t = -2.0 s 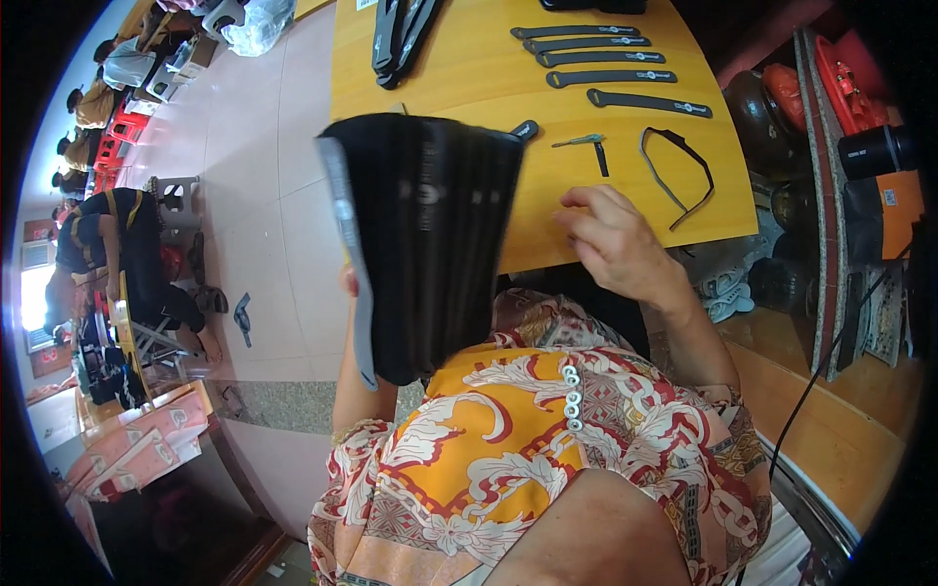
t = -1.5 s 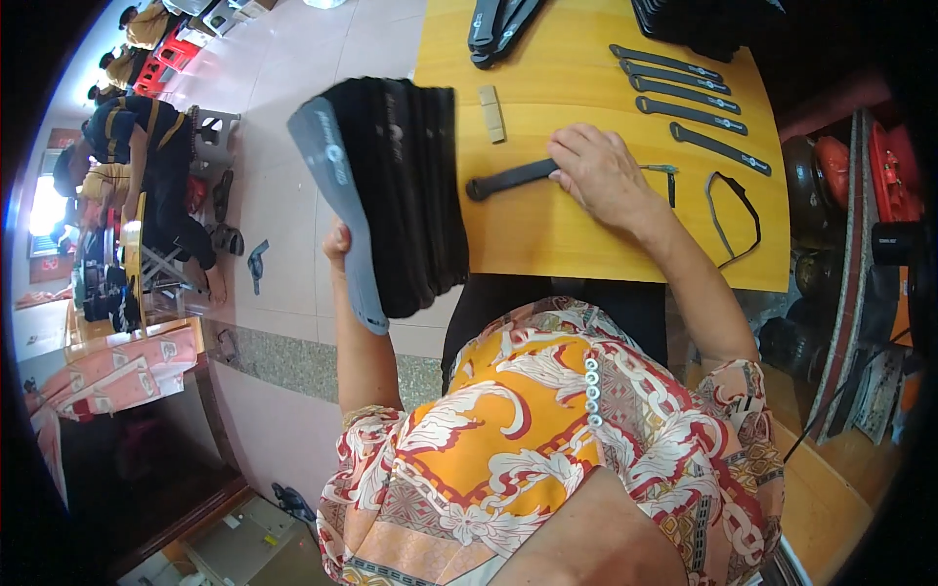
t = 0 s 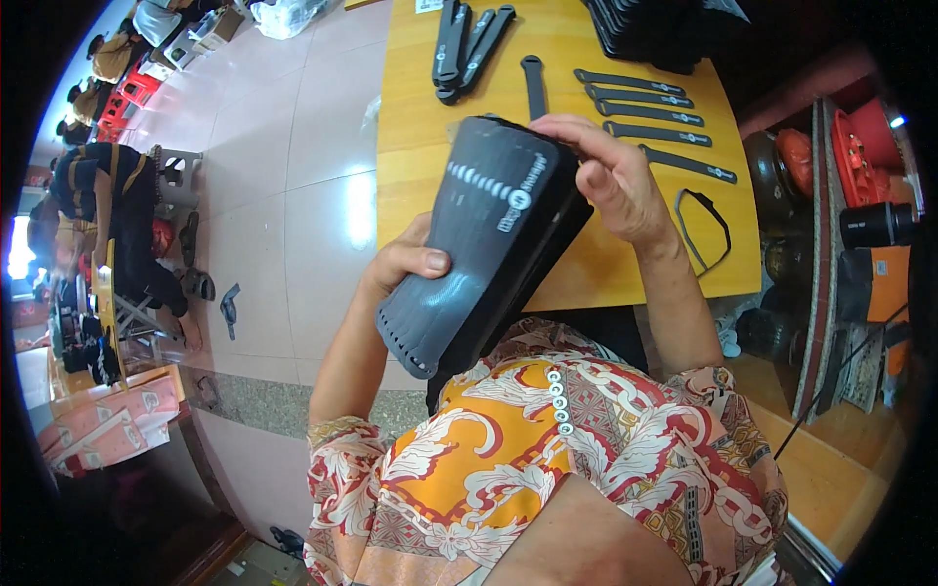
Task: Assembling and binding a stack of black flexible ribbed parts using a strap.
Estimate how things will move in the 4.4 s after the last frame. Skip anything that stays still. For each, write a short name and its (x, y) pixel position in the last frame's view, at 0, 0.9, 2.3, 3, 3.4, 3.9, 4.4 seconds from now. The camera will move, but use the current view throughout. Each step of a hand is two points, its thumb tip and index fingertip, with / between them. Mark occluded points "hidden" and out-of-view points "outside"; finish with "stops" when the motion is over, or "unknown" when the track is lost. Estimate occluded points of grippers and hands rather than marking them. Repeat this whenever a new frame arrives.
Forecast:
stack of black ribbed strap sheets: (491, 246) (509, 234) (497, 241) (512, 230) (509, 243) stops
single black ribbed strap sheet: (472, 234) (502, 222) (472, 178) (700, 69) (513, 232) stops
left hand: (436, 258)/(483, 207) (444, 321)/(436, 190) (453, 255)/(389, 211) (447, 265)/(413, 221) (457, 256)/(422, 214) (422, 260)/(425, 208) (413, 266)/(413, 203)
right hand: (583, 179)/(543, 124) (573, 179)/(596, 133) (525, 168)/(506, 165) (684, 137)/(686, 90) (516, 267)/(484, 223) (532, 269)/(484, 229) (538, 265)/(494, 224)

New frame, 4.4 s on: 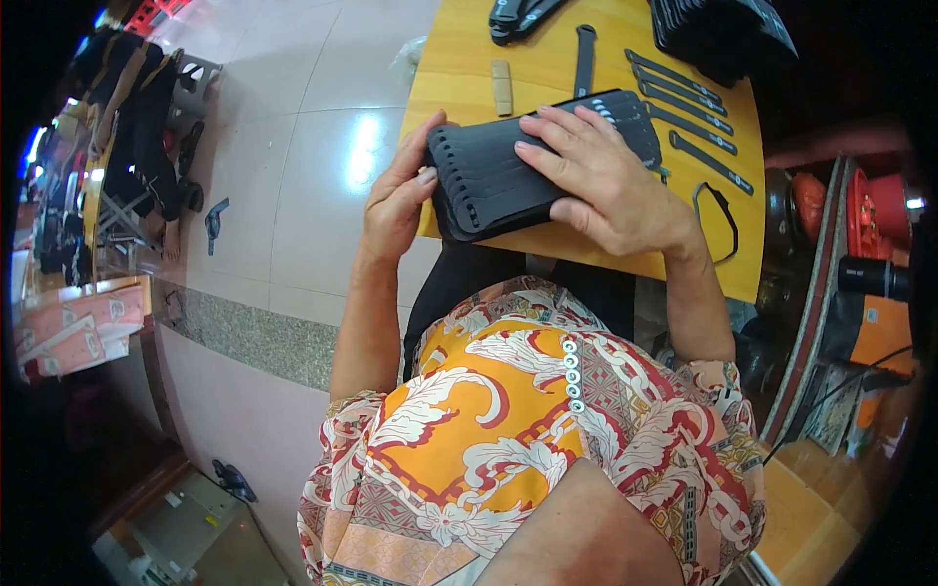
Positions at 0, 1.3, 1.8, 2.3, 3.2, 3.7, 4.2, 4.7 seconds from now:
single black ribbed strap sheet: (539, 164) (535, 160) (533, 169) (524, 166) (537, 133) (545, 131) (535, 128) (533, 91)
left hand: (426, 178)/(440, 118) (444, 181)/(430, 132) (435, 200)/(431, 146) (407, 178)/(417, 134) (514, 198)/(520, 119) (520, 171)/(503, 114) (496, 186)/(520, 123) (501, 149)/(498, 113)
right hand: (556, 203)/(524, 149) (604, 117)/(594, 81) (605, 119)/(596, 101) (598, 107)/(593, 100) (608, 79)/(568, 62) (618, 142)/(598, 83) (603, 143)/(584, 88) (608, 144)/(596, 90)

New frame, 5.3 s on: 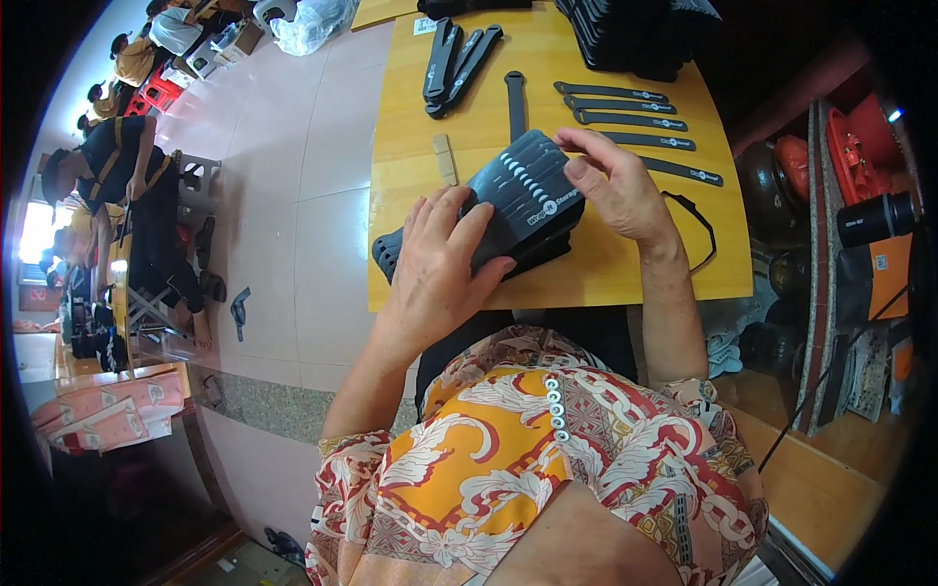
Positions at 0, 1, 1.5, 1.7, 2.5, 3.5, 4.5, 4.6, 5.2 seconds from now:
stack of black ribbed strap sheets: (491, 220) (484, 231) (484, 235) (483, 235) (482, 234) (481, 233) (486, 238) stops
single black ribbed strap sheet: (484, 209) (477, 223) stops
left hand: (497, 258)/(491, 206) (430, 312)/(375, 234) (447, 312)/(397, 250) (447, 310)/(418, 263) (422, 317)/(408, 310) (420, 295)/(419, 293) (436, 286)/(428, 282) (437, 290)/(423, 286) (463, 299)/(438, 303)
right hand: (571, 164)/(562, 134) (486, 276)/(435, 235) (484, 273)/(442, 237) (481, 277)/(442, 237) (478, 275)/(439, 233) (473, 279)/(431, 234) (471, 283)/(441, 239) (471, 283)/(442, 240) (487, 291)/(473, 258)

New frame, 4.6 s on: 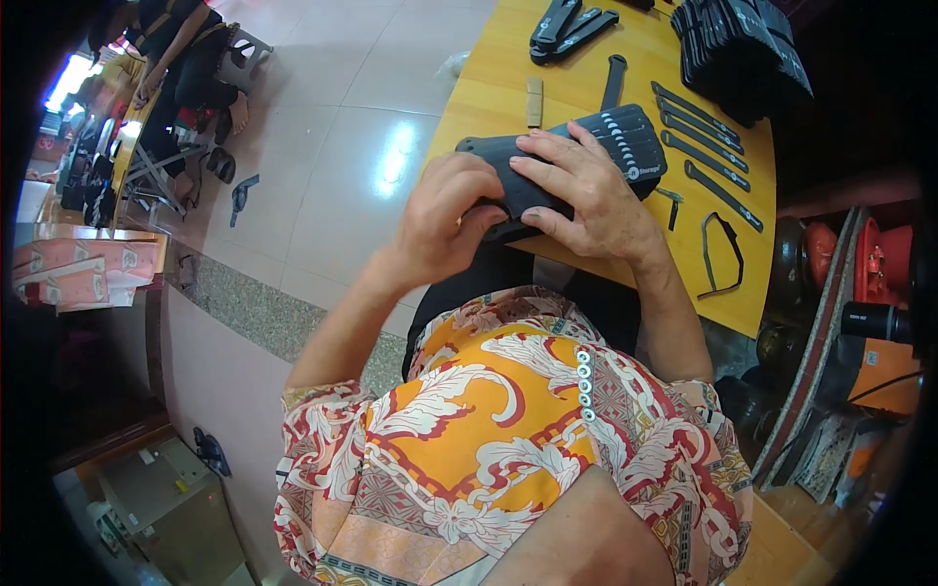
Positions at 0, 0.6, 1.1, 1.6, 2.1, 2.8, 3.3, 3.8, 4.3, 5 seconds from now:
stack of black ribbed strap sheets: (557, 180) (544, 180) (538, 178) (537, 185) (550, 173) (564, 174) (590, 185) (566, 189) stops
single black ribbed strap sheet: (557, 167) (559, 166) (559, 162) (558, 157) (567, 140) (722, 107) (797, 199) (737, 241) (681, 280) (667, 179)
left hand: (498, 210)/(491, 198) (517, 229)/(494, 223) (505, 237)/(508, 218) (520, 217)/(509, 205) (533, 176)/(498, 132) (516, 203)/(512, 149) (498, 205)/(499, 154) (475, 163)/(453, 103) (673, 297)/(676, 256) (647, 210)/(657, 184)
right hand: (532, 217)/(521, 163) (545, 229)/(548, 192) (521, 226)/(538, 199) (533, 189)/(541, 182) (552, 179)/(565, 173) (796, 109)/(780, 105) (857, 233)/(851, 221) (814, 244)/(804, 230) (757, 249)/(740, 242) (683, 292)/(702, 287)

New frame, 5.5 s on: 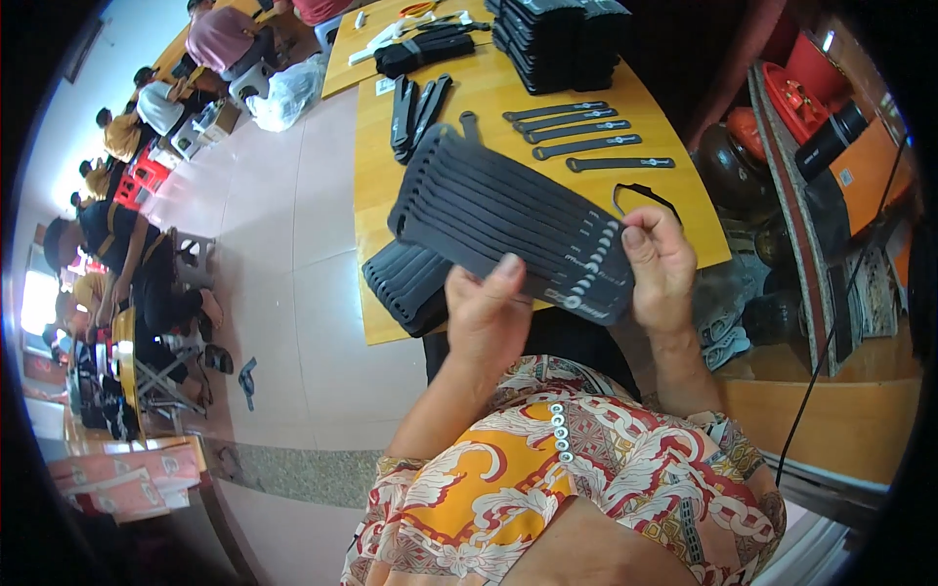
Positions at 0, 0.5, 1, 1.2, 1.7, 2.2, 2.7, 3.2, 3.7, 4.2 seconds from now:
stack of black ribbed strap sheets: (410, 286) (410, 286) (410, 286) (410, 286) (410, 286) (439, 258) (439, 259) (472, 245) (487, 233) (509, 241)
single black ribbed strap sheet: (513, 223) (466, 206) (443, 218) (443, 229) (442, 233) (441, 236) (447, 238) (446, 227) (462, 226) (461, 228)
left hand: (494, 257)/(488, 218) (355, 232)/(370, 219) (361, 254)/(367, 260) (366, 268)/(373, 274) (364, 274)/(360, 266) (366, 285)/(361, 268) (378, 282)/(368, 265) (411, 257)/(358, 201) (465, 290)/(457, 188) (462, 230)/(449, 183)
right hand: (625, 230)/(620, 228) (568, 132)/(550, 138) (495, 129)/(494, 130) (494, 142)/(494, 143) (498, 153)/(499, 153) (493, 157)/(494, 152) (504, 156)/(504, 143) (504, 161)/(489, 143) (516, 163)/(512, 157) (544, 271)/(529, 267)

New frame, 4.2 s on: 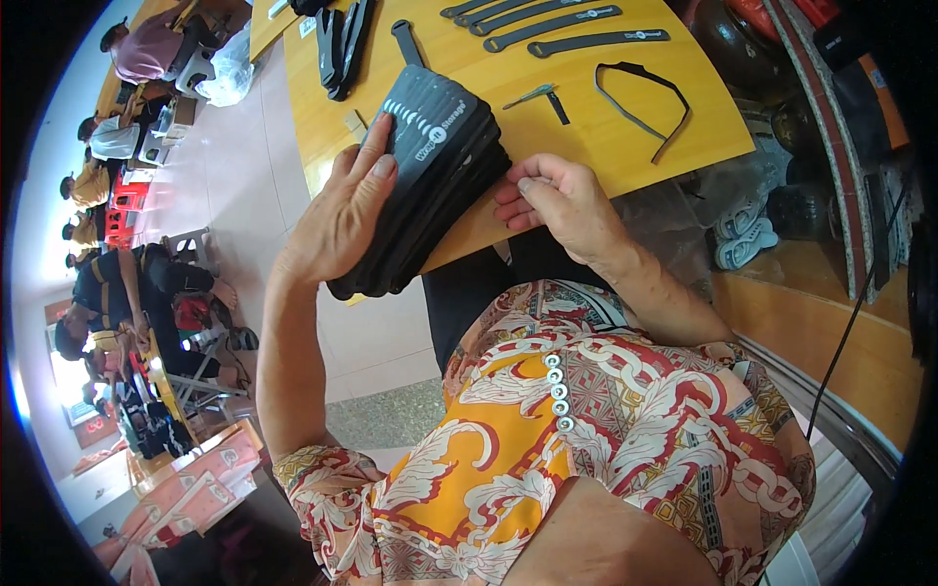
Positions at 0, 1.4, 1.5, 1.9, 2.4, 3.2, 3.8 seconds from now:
stack of black ribbed strap sheets: (422, 188) (412, 212) (412, 214) (410, 205) (394, 224) (410, 237) (404, 235)
single black ribbed strap sheet: (399, 164) (411, 239) (406, 239) (405, 241) (415, 262) (432, 289) (431, 290)
left hand: (394, 170)/(375, 115) (394, 246)/(401, 214) (393, 242)/(402, 215) (413, 238)/(394, 257) (411, 265)/(379, 248) (442, 300)/(419, 284) (433, 296)/(421, 266)
right hand: (515, 186)/(498, 184) (431, 161)/(396, 136) (428, 161)/(393, 140) (411, 168)/(376, 144) (404, 175)/(357, 150) (440, 189)/(375, 157) (437, 195)/(367, 163)

